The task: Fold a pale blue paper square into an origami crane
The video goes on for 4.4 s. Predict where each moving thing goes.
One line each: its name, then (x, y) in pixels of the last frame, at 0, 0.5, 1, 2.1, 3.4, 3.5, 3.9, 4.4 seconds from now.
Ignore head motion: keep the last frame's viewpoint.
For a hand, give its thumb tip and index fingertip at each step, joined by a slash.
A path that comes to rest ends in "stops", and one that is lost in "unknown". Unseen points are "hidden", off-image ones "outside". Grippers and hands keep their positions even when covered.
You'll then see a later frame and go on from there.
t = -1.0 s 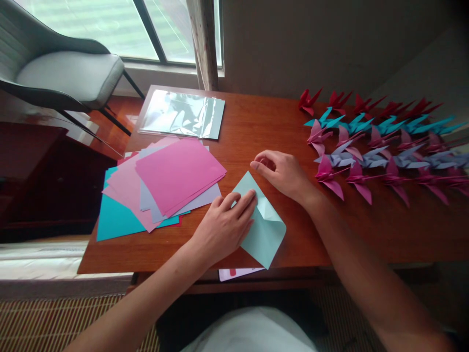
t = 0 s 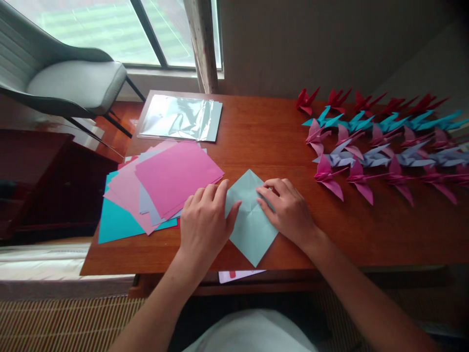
left hand: (238, 200)/(228, 182) (238, 204)/(241, 192) (241, 209)/(240, 190) (234, 219)/(236, 189) (272, 248)/(252, 204) stops
right hand: (261, 199)/(256, 191) (262, 200)/(250, 182) (258, 197)/(248, 179) (259, 196)/(248, 175) stops

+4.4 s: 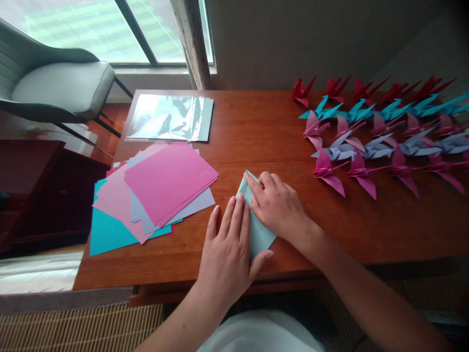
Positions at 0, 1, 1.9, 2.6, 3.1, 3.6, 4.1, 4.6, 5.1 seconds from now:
pale blue paper square: (252, 221) (253, 221) (253, 222) (253, 223) (254, 223) (253, 223) (253, 223) (253, 232) (256, 223)
left hand: (272, 250)/(250, 205) (272, 250)/(250, 205) (270, 253)/(250, 211) (270, 253)/(250, 210) (263, 244)/(250, 210) (258, 242)/(248, 211) (252, 239)/(249, 211) (230, 203)/(234, 182) (242, 208)/(244, 199)
right hand: (254, 195)/(245, 174) (251, 193)/(245, 173) (247, 204)/(237, 194) (252, 196)/(237, 188) (264, 174)/(254, 161) (249, 203)/(235, 202) (265, 173)/(254, 165) (266, 199)/(262, 194) (273, 195)/(272, 197)

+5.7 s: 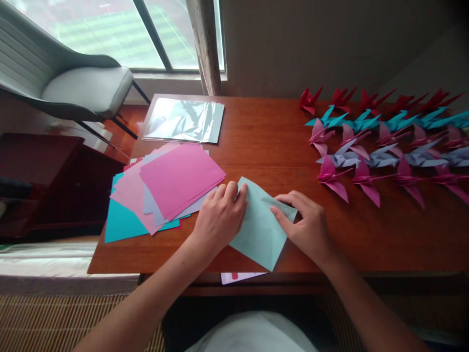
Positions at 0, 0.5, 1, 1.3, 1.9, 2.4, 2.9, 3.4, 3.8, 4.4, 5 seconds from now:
left hand: (244, 202)/(245, 187) (245, 202)/(243, 180) (246, 202)/(242, 179) (246, 201)/(242, 178) (246, 201)/(242, 178) (252, 219)/(253, 201) (252, 219)/(253, 203) (253, 222)/(256, 204) stops
right hand: (274, 207)/(274, 205) (275, 210)/(269, 195) (279, 219)/(258, 207) (272, 221)/(255, 211) (273, 221)/(254, 212) (275, 222)/(253, 211) (277, 222)/(252, 212) (269, 194)/(264, 192) (259, 197)/(262, 197) (245, 178)/(253, 178) (247, 182)/(259, 181)

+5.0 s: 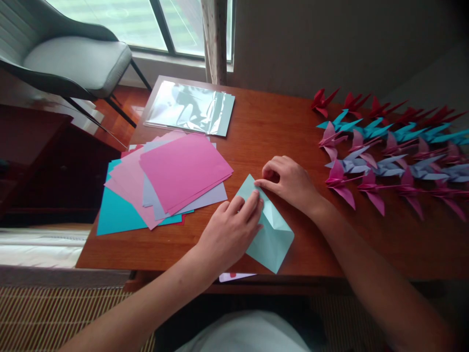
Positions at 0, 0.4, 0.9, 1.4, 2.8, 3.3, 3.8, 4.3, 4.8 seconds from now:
left hand: (260, 224)/(262, 204) (259, 224)/(263, 203) (259, 223)/(262, 204) (259, 223)/(263, 202) (237, 201)/(237, 182) (250, 222)/(256, 195) (273, 242)/(260, 204) (278, 246)/(263, 206) (280, 246)/(263, 206)
right hand: (255, 181)/(267, 180) (268, 196)/(277, 193) (248, 169)/(258, 169) (262, 192)/(272, 187) (265, 206)/(259, 190) (263, 205)/(258, 186) (264, 197)/(257, 177) stops

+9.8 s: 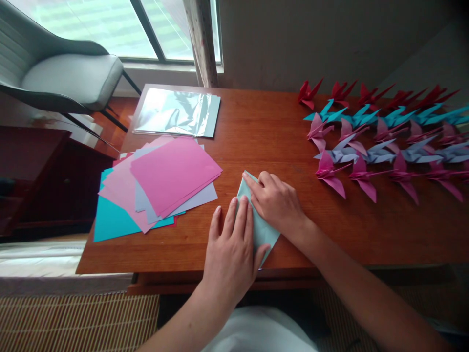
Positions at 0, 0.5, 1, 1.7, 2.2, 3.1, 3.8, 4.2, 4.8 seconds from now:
left hand: (267, 242)/(253, 205) (263, 240)/(252, 206) (264, 241)/(251, 208) (266, 242)/(251, 205) (271, 244)/(252, 206) (225, 203)/(233, 182) (240, 204)/(243, 187) (242, 205)/(247, 185) (247, 205)/(239, 179)
right hand: (251, 192)/(244, 174) (248, 200)/(238, 192) (249, 203)/(236, 201) (237, 193)/(229, 168) (240, 182)/(239, 158) (259, 198)/(258, 181) (271, 192)/(276, 194) (268, 199)/(271, 198) (274, 206)/(264, 190)

